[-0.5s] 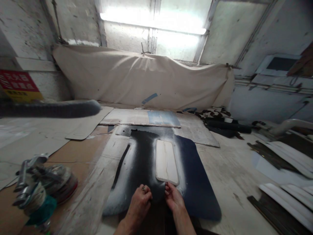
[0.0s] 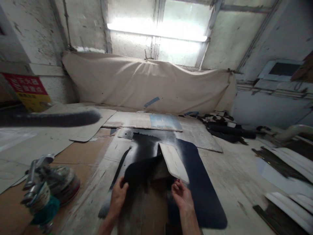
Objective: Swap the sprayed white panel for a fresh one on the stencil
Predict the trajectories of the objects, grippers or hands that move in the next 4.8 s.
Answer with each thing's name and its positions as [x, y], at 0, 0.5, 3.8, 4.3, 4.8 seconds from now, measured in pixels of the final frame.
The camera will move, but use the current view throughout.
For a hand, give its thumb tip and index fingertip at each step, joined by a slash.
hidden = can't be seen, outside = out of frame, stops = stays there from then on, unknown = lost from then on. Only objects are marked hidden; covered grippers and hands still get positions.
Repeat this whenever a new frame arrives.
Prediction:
white panel with dark side flange: [172, 162] [173, 152] [308, 216] [285, 152] [267, 154]
black stencil sheet: [137, 166] [125, 168] [259, 166] hidden hidden
left hand: [127, 183]/[128, 179] [106, 175]/[103, 174] outside/[307, 190] [304, 137]/[298, 135] [293, 141]/[284, 140]
right hand: [178, 180]/[180, 181] [181, 157]/[182, 156] unknown

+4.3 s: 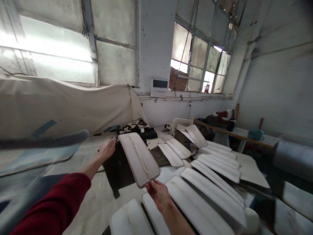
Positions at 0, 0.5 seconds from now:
white panel with dark side flange: [137, 159] [154, 155]
left hand: [115, 146]/[116, 145] [144, 145]/[140, 145]

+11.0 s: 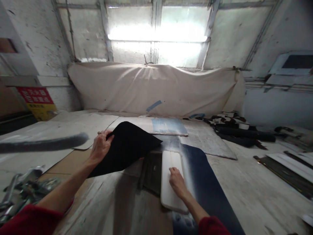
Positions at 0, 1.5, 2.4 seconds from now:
black stencil sheet: [126, 148] [139, 187] [134, 188]
left hand: [113, 136]/[114, 134] [149, 234]/[163, 222] outside
right hand: [176, 175]/[170, 172] [169, 175]/[167, 172] [164, 177]/[164, 173]

